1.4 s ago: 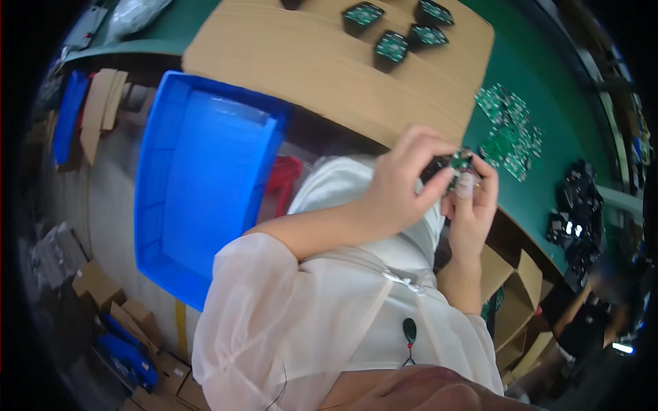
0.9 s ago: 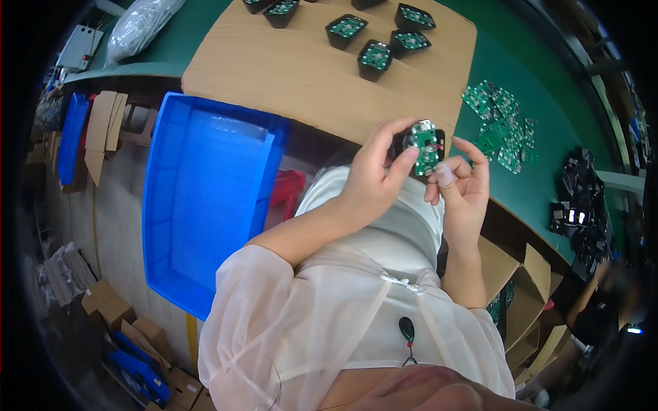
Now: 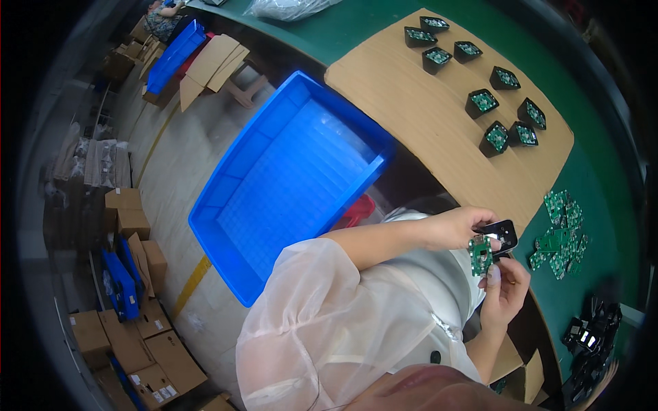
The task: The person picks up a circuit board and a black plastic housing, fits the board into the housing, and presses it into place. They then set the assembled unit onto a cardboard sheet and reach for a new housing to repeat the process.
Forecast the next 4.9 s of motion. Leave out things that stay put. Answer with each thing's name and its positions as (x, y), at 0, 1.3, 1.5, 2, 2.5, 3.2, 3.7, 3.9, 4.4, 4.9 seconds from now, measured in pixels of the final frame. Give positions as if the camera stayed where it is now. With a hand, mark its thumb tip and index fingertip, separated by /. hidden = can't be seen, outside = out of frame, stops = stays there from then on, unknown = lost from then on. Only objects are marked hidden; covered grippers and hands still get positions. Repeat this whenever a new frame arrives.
black plastic housing: (499, 236) (489, 240) (489, 233) (488, 231) (481, 213) (456, 114) (431, 57) stops
green circuit board: (480, 255) (492, 241) (494, 234) (490, 229) (483, 211) (458, 110) (433, 53) stops
black plastic housing: hidden hidden hidden hidden hidden (591, 307) (576, 268) (540, 260) (515, 253) (503, 231)
left hand: (499, 245)/(504, 234) (485, 250)/(494, 222) (488, 247)/(497, 219) (488, 232)/(495, 206) (485, 210)/(491, 187) (458, 48)/(453, 39) (539, 242)/(549, 225) (535, 258)/(539, 241) (506, 265)/(521, 239) (498, 226)/(508, 211)
right hand: (491, 269)/(503, 259) (496, 263)/(503, 248) (497, 259)/(503, 246) (493, 248)/(512, 232) (489, 229)/(508, 205) (592, 296)/(596, 307) (561, 271)/(574, 266) (523, 277)/(542, 266) (529, 262)/(536, 255) (545, 204)/(549, 184)

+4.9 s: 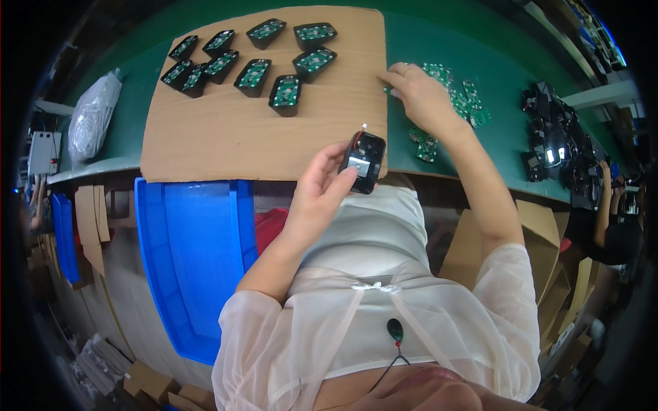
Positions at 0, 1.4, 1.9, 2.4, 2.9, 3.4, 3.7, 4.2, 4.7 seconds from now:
black plastic housing: (363, 161) (377, 166) (373, 158) (379, 170) (377, 180) (377, 186) (375, 184) stops
green circuit board: hidden (410, 130) (406, 140) (389, 157) (386, 173) (381, 181) (380, 177) (387, 177) (388, 189)
left hand: (351, 165)/(354, 140) (371, 169)/(371, 145) (370, 163)/(367, 142) (378, 160)/(380, 147) (383, 175)/(382, 157) (379, 172)/(381, 149) (379, 174)/(381, 148) (381, 177)/(386, 163) (384, 177)/(384, 168)
right hand: (397, 92)/(384, 73) (434, 140)/(425, 130) (428, 149)/(419, 141) (410, 169)/(416, 153) (398, 170)/(403, 156) (396, 174)/(400, 151) (395, 174)/(398, 151) (409, 175)/(406, 164) (398, 181)/(400, 172)

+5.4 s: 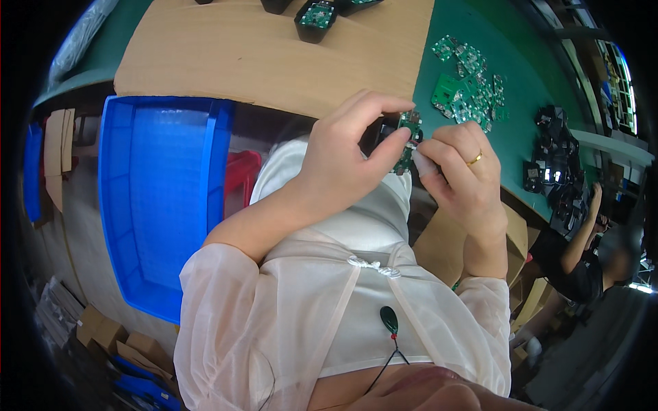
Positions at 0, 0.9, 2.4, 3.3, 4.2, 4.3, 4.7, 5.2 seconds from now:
black plastic housing: (389, 137) (387, 132) (398, 152) (391, 147) (380, 146) (381, 156) (397, 142) (393, 137)
green circuit board: (407, 142) (397, 133) (375, 168) (364, 176) (377, 169) (395, 160) (398, 143) (396, 135)
left hand: (402, 135)/(406, 111) (392, 126)/(394, 103) (383, 149)/(393, 132) (387, 147)/(392, 124) (375, 143)/(387, 136) (380, 143)/(387, 134) (387, 144)/(394, 128) (388, 146)/(388, 119)
right hand: (425, 157)/(430, 148) (418, 147)/(429, 113) (396, 188)/(411, 166) (388, 182)/(402, 170) (395, 179)/(392, 170) (402, 169)/(407, 161) (406, 154)/(415, 145) (395, 150)/(405, 140)

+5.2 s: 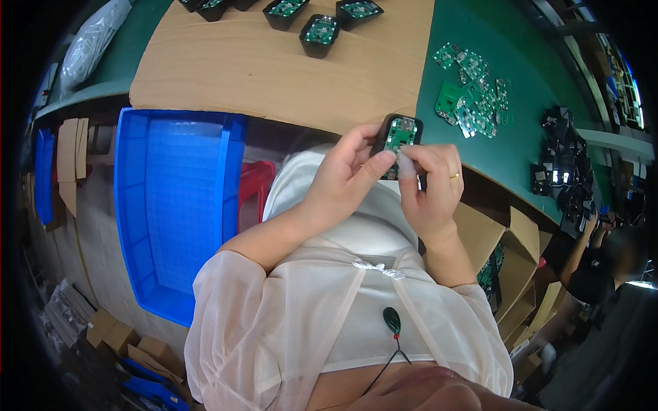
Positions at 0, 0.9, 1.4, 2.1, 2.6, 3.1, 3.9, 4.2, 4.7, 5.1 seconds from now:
black plastic housing: (398, 146) (380, 133) (287, 70) (213, 28) stops
green circuit board: (400, 144) (381, 132) (289, 73) (212, 24) stops
black plastic housing: hidden hidden hidden (556, 119) (501, 118) (394, 165) (373, 134) (378, 128) (378, 133) (380, 127)
green circuit board: hidden hidden hidden hidden hidden hidden (448, 89) (435, 112) (409, 118) (429, 108)
left hand: (392, 155)/(392, 129) (373, 137)/(369, 105) (281, 74)/(277, 53) (207, 36)/(203, 27) (438, 114)/(445, 109) (387, 156)/(397, 148) (370, 128)/(372, 118) (376, 124)/(371, 115) (379, 127)/(374, 117) (378, 122)/(369, 113)
right hand: (400, 159)/(408, 149) (388, 150)/(410, 123) (366, 136)/(370, 99) (549, 129)/(549, 116) (521, 144)/(521, 136) (431, 179)/(423, 164) (462, 93)/(452, 77) (449, 135)/(450, 103) (435, 138)/(431, 115) (451, 132)/(438, 113)

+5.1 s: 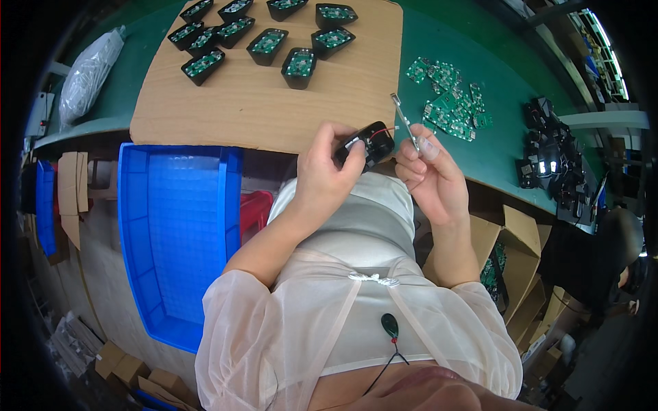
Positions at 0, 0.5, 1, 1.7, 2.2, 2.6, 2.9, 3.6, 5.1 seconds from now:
black plastic housing: (364, 147) (367, 138) (377, 142) (377, 157) (369, 148) (370, 158) (376, 159) (368, 159) (375, 158)
green circuit board: (406, 123) (405, 125) (387, 140) (382, 161) (386, 152) (383, 166) (385, 162) (381, 152) (387, 154)
left hand: (362, 143)/(352, 135) (369, 136)/(353, 127) (382, 138)/(373, 131) (376, 154)/(384, 131) (383, 159)/(392, 151) (377, 159)/(375, 147) (380, 161)/(381, 133) (373, 159)/(372, 130) (379, 160)/(380, 128)
right hand: (429, 142)/(415, 127) (428, 145)/(414, 133) (401, 161)/(409, 143) (401, 156)/(408, 148) (401, 168)/(408, 160) (393, 167)/(401, 158) (404, 171)/(409, 165) (396, 172)/(399, 162) (400, 158)/(395, 143)

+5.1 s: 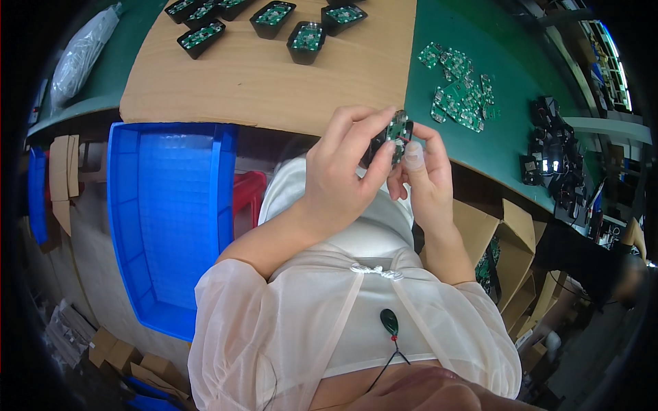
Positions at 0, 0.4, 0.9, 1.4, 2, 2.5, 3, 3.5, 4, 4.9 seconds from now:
black plastic housing: (385, 142) (386, 139) (373, 148) (380, 145) (393, 148) (390, 143) (374, 131) (353, 134) (140, 66) (181, 22)
green circuit board: (396, 138) (397, 129) (389, 143) (375, 177) (405, 146) (392, 142) (374, 130) (355, 131) (141, 64) (178, 18)
left hand: (388, 144)/(393, 110) (389, 140)/(394, 108) (364, 159)/(365, 115) (387, 151)/(386, 135) (379, 144)/(381, 130) (377, 144)/(375, 126) (366, 136)/(362, 113) (333, 141)/(325, 111) (133, 60)/(130, 64) (408, 121)/(403, 99)
right hand: (409, 143)/(403, 127) (402, 135)/(401, 123) (406, 153)/(417, 131) (395, 184)/(405, 164) (402, 154)/(412, 148) (394, 149)/(400, 143) (380, 136)/(385, 126) (350, 154)/(363, 104) (527, 105)/(537, 99) (441, 139)/(456, 121)

